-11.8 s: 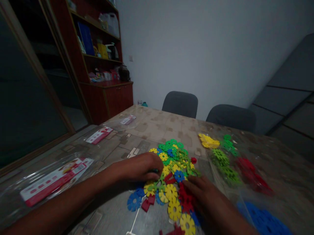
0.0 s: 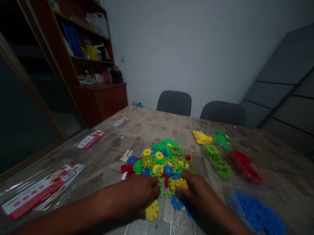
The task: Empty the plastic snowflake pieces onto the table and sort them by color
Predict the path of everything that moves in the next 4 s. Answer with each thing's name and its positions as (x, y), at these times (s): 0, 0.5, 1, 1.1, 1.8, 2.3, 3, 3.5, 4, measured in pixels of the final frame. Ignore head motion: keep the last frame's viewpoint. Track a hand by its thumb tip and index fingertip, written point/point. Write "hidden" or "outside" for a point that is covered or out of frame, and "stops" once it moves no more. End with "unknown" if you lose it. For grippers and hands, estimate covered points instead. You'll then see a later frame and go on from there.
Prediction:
bunch of yellow snowflake pieces: (181, 185) (180, 186) (177, 191) (173, 193) (176, 186) (213, 128) (204, 139) stops
yellow snowflake pieces: (152, 210) (153, 212) (160, 195) (161, 191) hidden hidden hidden hidden hidden
left hand: (144, 213)/(157, 202) (147, 202)/(155, 206) (152, 185)/(154, 188) (154, 185)/(157, 188) (162, 188)/(170, 177) (157, 172)/(162, 167) (142, 178)/(150, 163) (142, 182)/(153, 171) (134, 182)/(150, 172)
right hand: (179, 190)/(177, 186) (180, 191)/(175, 185) (173, 197)/(172, 198) (171, 200)/(168, 199) (176, 191)/(178, 190) (209, 129)/(211, 129) (179, 191)/(173, 177) (171, 148)/(171, 147) (159, 160)/(158, 155)

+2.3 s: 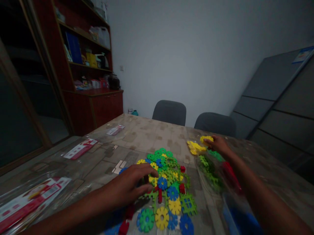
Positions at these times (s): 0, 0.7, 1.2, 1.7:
bunch of yellow snowflake pieces: (207, 139) (198, 150) stops
left hand: (151, 186)/(157, 180) (134, 193)/(144, 176) (135, 198)/(147, 184) (125, 198)/(144, 186)
right hand: (202, 140)/(204, 140) (173, 206)/(168, 191) (165, 159)/(166, 158) (153, 172)/(152, 167)

